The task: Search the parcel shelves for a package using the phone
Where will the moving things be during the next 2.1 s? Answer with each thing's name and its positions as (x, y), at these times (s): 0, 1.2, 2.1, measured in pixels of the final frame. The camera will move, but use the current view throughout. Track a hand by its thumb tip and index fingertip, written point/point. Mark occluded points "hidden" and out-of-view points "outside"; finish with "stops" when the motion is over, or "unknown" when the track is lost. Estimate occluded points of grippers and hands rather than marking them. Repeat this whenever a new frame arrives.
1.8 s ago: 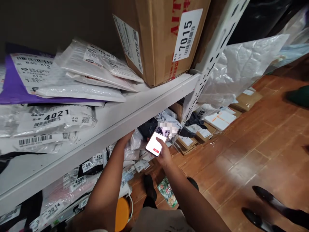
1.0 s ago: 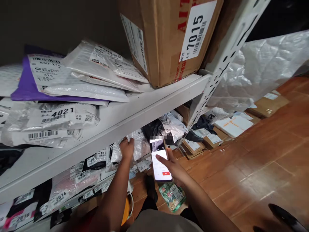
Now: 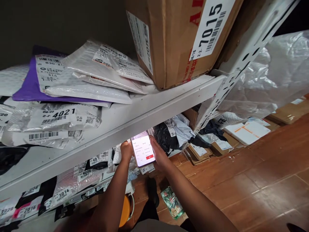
smartphone: (143, 149) (162, 153) (171, 161)
translucent white plastic parcel: (130, 155) (138, 150) (140, 150)
right hand: (150, 137)/(144, 136) (165, 170)/(166, 143) (174, 176)/(175, 149)

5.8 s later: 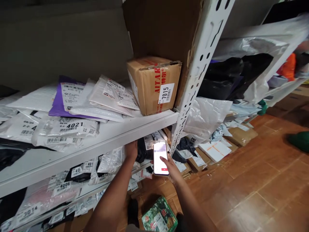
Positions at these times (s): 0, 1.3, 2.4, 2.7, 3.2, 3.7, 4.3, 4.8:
smartphone: (161, 159) (151, 156) (150, 157) (150, 157) (156, 159) (181, 175) (193, 186) (190, 187)
black plastic parcel: (144, 148) (139, 152) (139, 153) (139, 153) (141, 152) (150, 150) (141, 149) (141, 149)
white plastic mailer: (159, 137) (159, 137) (159, 137) (159, 137) (159, 137) (159, 137) (161, 147) (160, 146)
left hand: (136, 141)/(137, 142) (135, 144)/(137, 146) (134, 143)/(137, 148) (135, 144)/(137, 148) (135, 144)/(137, 145) (144, 141)/(143, 143) (157, 135)/(155, 136) unknown
right hand: (160, 156)/(162, 153) (159, 149)/(152, 148) (150, 170)/(151, 150) (152, 172)/(152, 150) (160, 174)/(158, 150) (196, 185)/(184, 168) (209, 197)/(202, 184) (203, 197)/(194, 178)

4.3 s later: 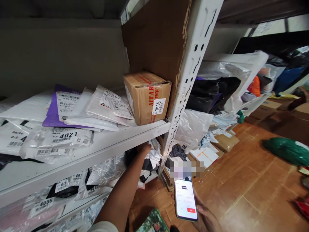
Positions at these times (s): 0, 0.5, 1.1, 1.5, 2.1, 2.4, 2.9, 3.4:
smartphone: (184, 193) (181, 194) (165, 176) (155, 159) (155, 159) (155, 158) (157, 161) (176, 174)
white plastic mailer: (154, 155) (154, 153) (154, 150) (149, 146) (148, 143) (147, 144) (147, 146) (155, 154)
right hand: (199, 204)/(192, 190) (193, 204)/(185, 185) (173, 182)/(166, 168) (165, 156)/(157, 151) (164, 153)/(156, 151) (164, 153)/(156, 150) (161, 174)/(158, 152) (185, 188)/(176, 163)

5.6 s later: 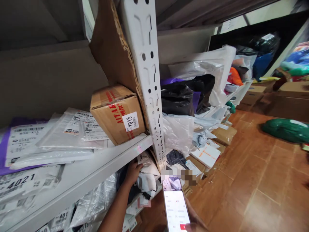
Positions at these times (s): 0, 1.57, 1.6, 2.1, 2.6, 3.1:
smartphone: (176, 205) (147, 176) (147, 176) (148, 177) (155, 187) (167, 202)
white plastic mailer: (146, 169) hidden hidden hidden (140, 164) (145, 172)
left hand: (142, 165)/(144, 165) (143, 172)/(144, 176) (143, 172)/(144, 177) (142, 172)/(143, 175) stops
right hand: (189, 228)/(173, 189) (156, 166)/(147, 164) (156, 166)/(147, 165) (151, 183)/(148, 166) (160, 206)/(156, 173) (174, 219)/(167, 183)

